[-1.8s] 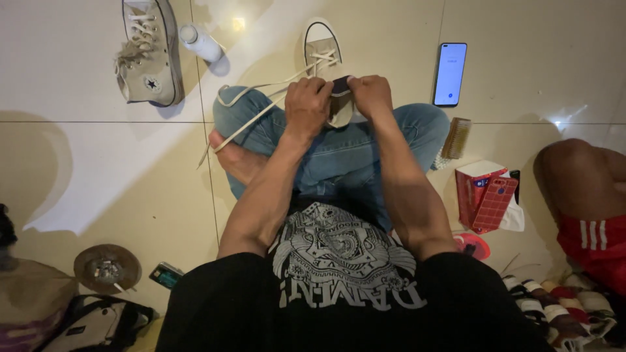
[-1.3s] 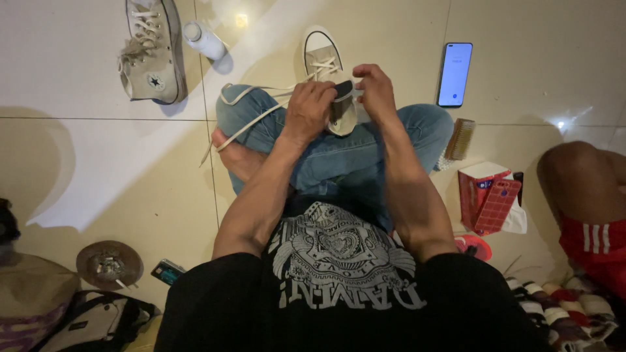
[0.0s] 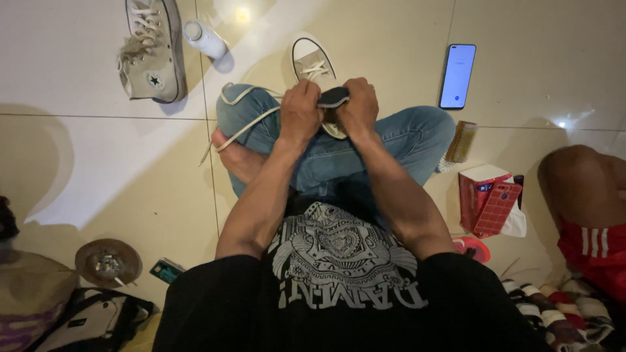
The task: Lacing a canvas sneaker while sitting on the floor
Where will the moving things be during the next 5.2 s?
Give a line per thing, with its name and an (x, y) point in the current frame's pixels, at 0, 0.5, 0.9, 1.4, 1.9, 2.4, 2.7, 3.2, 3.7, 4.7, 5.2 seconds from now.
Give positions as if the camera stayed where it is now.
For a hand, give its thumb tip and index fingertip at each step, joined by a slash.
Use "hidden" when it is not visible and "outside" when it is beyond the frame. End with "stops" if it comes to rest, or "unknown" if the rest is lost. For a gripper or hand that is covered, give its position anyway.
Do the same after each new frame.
white shoelace: (271, 100) (271, 100) (301, 78) (292, 92) (284, 93) (274, 87) (263, 83) (242, 92) (229, 99) hidden hidden
left hand: (317, 105)/(317, 97) (320, 112)/(319, 107) (299, 84)/(296, 74) (276, 94)/(278, 87) (261, 87)/(259, 76) (240, 75)/(238, 76) (216, 96)/(218, 97) (151, 109)/(151, 117) (128, 125)/(106, 135) unknown
right hand: (348, 95)/(344, 89) (352, 100)/(342, 88) (350, 107)/(341, 88) (341, 110)/(337, 99) (350, 120)/(345, 98) (353, 105)/(347, 87) (346, 98)/(342, 83) (348, 93)/(345, 79) (321, 103)/(316, 92) (373, 101)/(372, 90) (327, 81)/(327, 75)

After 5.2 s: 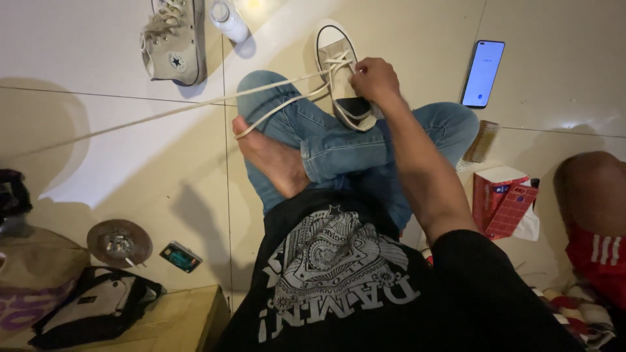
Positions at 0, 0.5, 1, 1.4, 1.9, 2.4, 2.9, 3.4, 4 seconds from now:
white shoelace: hidden (240, 93) (317, 75) (286, 81) (287, 81) (287, 81) (288, 81) (285, 82) (328, 67)

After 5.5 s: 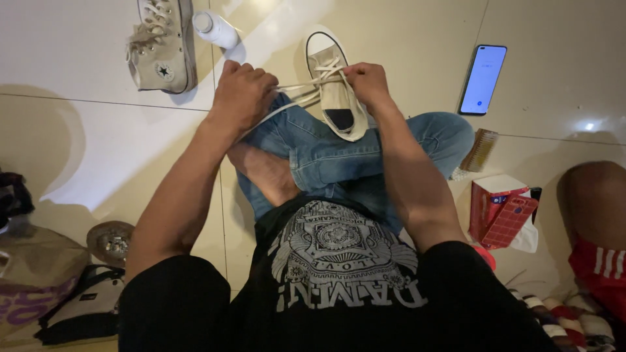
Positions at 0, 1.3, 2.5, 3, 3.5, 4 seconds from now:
beige canvas sneaker: (334, 84) (341, 86) (354, 84) stops
white shoelace: (298, 87) (282, 72) (368, 74) (369, 77) (373, 79) (381, 83)
left hand: (277, 90)/(271, 88) (217, 56)/(220, 47) (307, 50)/(300, 51) (326, 47)/(336, 34) (305, 60)/(314, 44) (306, 40)/(314, 32)
right hand: (350, 79)/(341, 74) (358, 80)/(349, 77) (444, 94)/(432, 90) (461, 106)/(444, 97) (482, 123)/(471, 109) (485, 135)/(475, 121)

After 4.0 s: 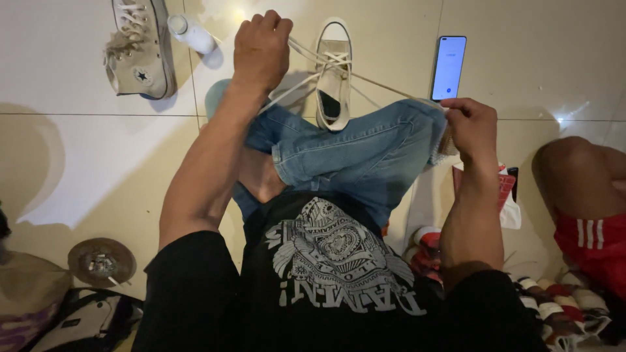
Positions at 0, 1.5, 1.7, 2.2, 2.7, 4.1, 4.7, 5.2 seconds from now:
beige canvas sneaker: (334, 74) (354, 78) (350, 77) (349, 78) (345, 77) (349, 79) (347, 78) (341, 78)
white shoelace: (350, 74) (402, 109) (399, 112) (398, 113) (397, 114) (376, 98) (347, 76) (355, 84)
left hand: (277, 38)/(284, 30) (345, 68)/(360, 51) (341, 79)/(332, 63) (332, 81)/(326, 89) (324, 83)/(321, 92) (322, 68)/(322, 69) (326, 93)/(324, 91) (316, 91)/(316, 86)
right hand: (452, 115)/(442, 103) (520, 212)/(522, 190) (529, 227)/(533, 206) (544, 256)/(551, 239) (561, 278)/(573, 266) (498, 186)/(496, 171) (365, 87)/(361, 93) (378, 95)/(376, 99)

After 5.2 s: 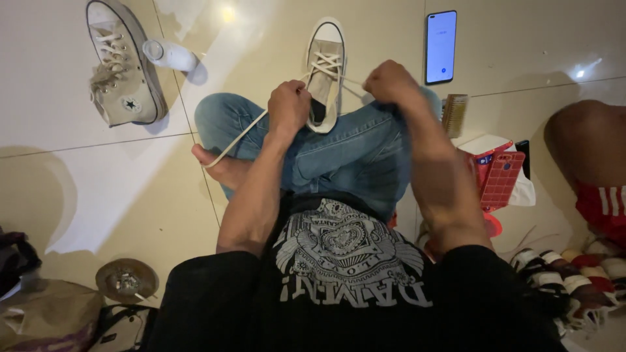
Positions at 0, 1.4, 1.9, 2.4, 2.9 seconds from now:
white shoelace: (342, 77) (384, 111) (387, 108) (378, 102) (379, 152)
left hand: (304, 90)/(304, 84) (300, 80)/(298, 69) (263, 73)/(267, 79) (249, 99)/(262, 86) (377, 107)/(335, 128)
right hand: (368, 86)/(366, 90) (546, 226)/(527, 226) unknown

